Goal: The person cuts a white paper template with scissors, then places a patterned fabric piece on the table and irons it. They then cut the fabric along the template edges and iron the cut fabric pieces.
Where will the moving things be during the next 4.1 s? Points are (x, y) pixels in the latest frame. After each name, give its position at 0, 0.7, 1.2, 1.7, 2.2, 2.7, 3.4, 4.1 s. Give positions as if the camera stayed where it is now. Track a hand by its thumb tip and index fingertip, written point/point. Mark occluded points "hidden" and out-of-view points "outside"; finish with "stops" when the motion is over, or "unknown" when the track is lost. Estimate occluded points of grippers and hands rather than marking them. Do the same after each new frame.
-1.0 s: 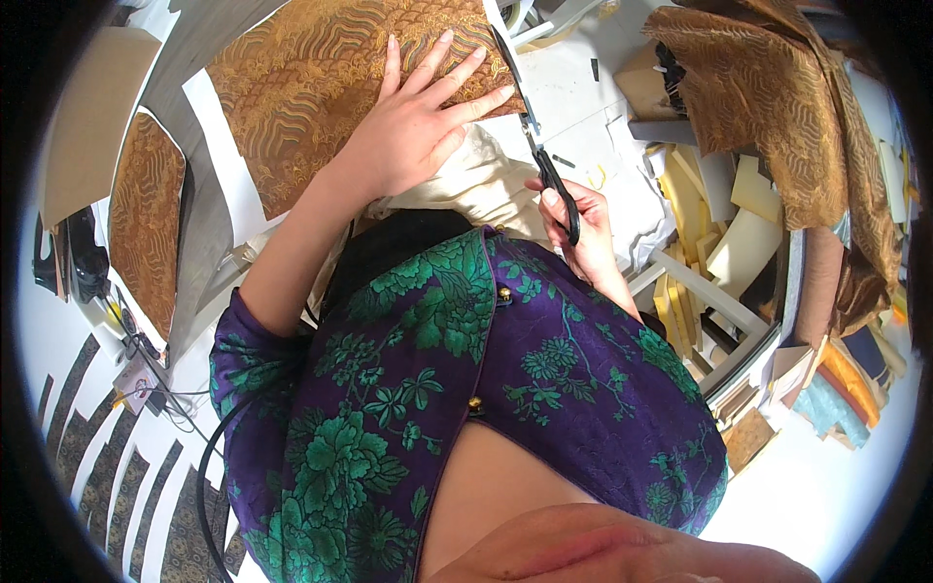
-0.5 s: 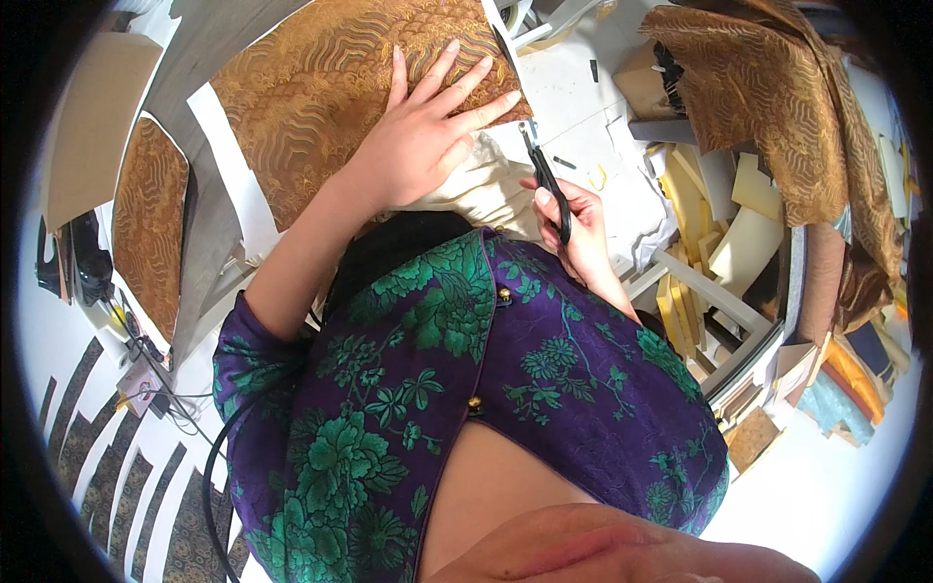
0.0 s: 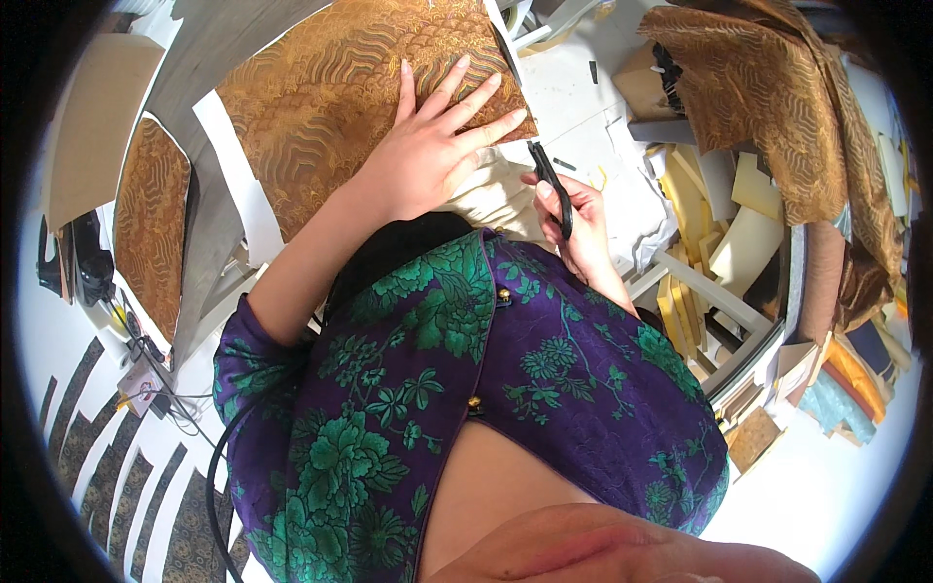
black-handled scissors: (538, 154) (541, 143) (544, 127) (541, 112) (534, 98) (575, 81) (609, 74) (509, 98)
gold patterned fabric panel with white backing: (357, 105) (361, 110) (363, 111) (364, 111) (365, 110) (344, 97) outside (277, 67)
left hand: (472, 146)/(515, 114) (479, 161)/(523, 124) (486, 169)/(529, 129) unknown
right hand: (536, 188)/(522, 180) (532, 165)/(519, 163) (534, 150)/(524, 153) (538, 128)/(519, 128) (532, 113)/(515, 112) (564, 130)/(560, 114) (588, 120)/(577, 108) (533, 147)/(517, 146)

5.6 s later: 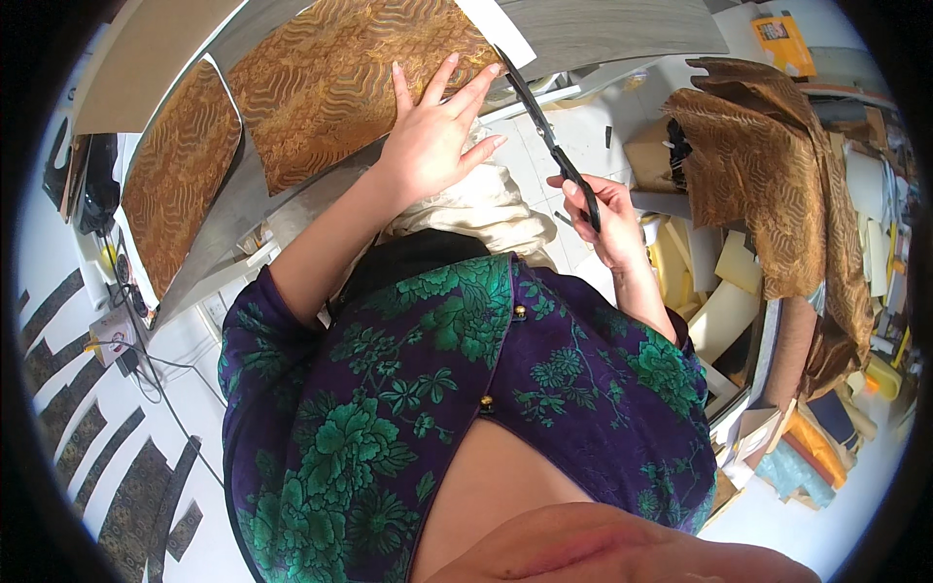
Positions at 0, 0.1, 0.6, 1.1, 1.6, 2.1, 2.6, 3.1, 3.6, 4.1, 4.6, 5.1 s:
black-handled scissors: (550, 140) (546, 137) (548, 131) (547, 134) (547, 136) (547, 138) (547, 132) (553, 128) (552, 120) (549, 110) (547, 112) (540, 92)
gold patterned fabric panel with white backing: hidden hidden (363, 82) (363, 82) (364, 83) (364, 84) (373, 86) (384, 91) (392, 90) (397, 84) (399, 88) (398, 94)
right hand: (565, 184)/(549, 186) (565, 179)/(548, 183) (566, 170)/(548, 176) (562, 175)/(548, 180) (563, 179)/(547, 184) (561, 185)/(551, 195) (558, 175)/(553, 194) (564, 170)/(551, 178) (564, 156)/(549, 166) (560, 143)/(549, 158) (546, 131)/(547, 156) (544, 111)/(540, 133)

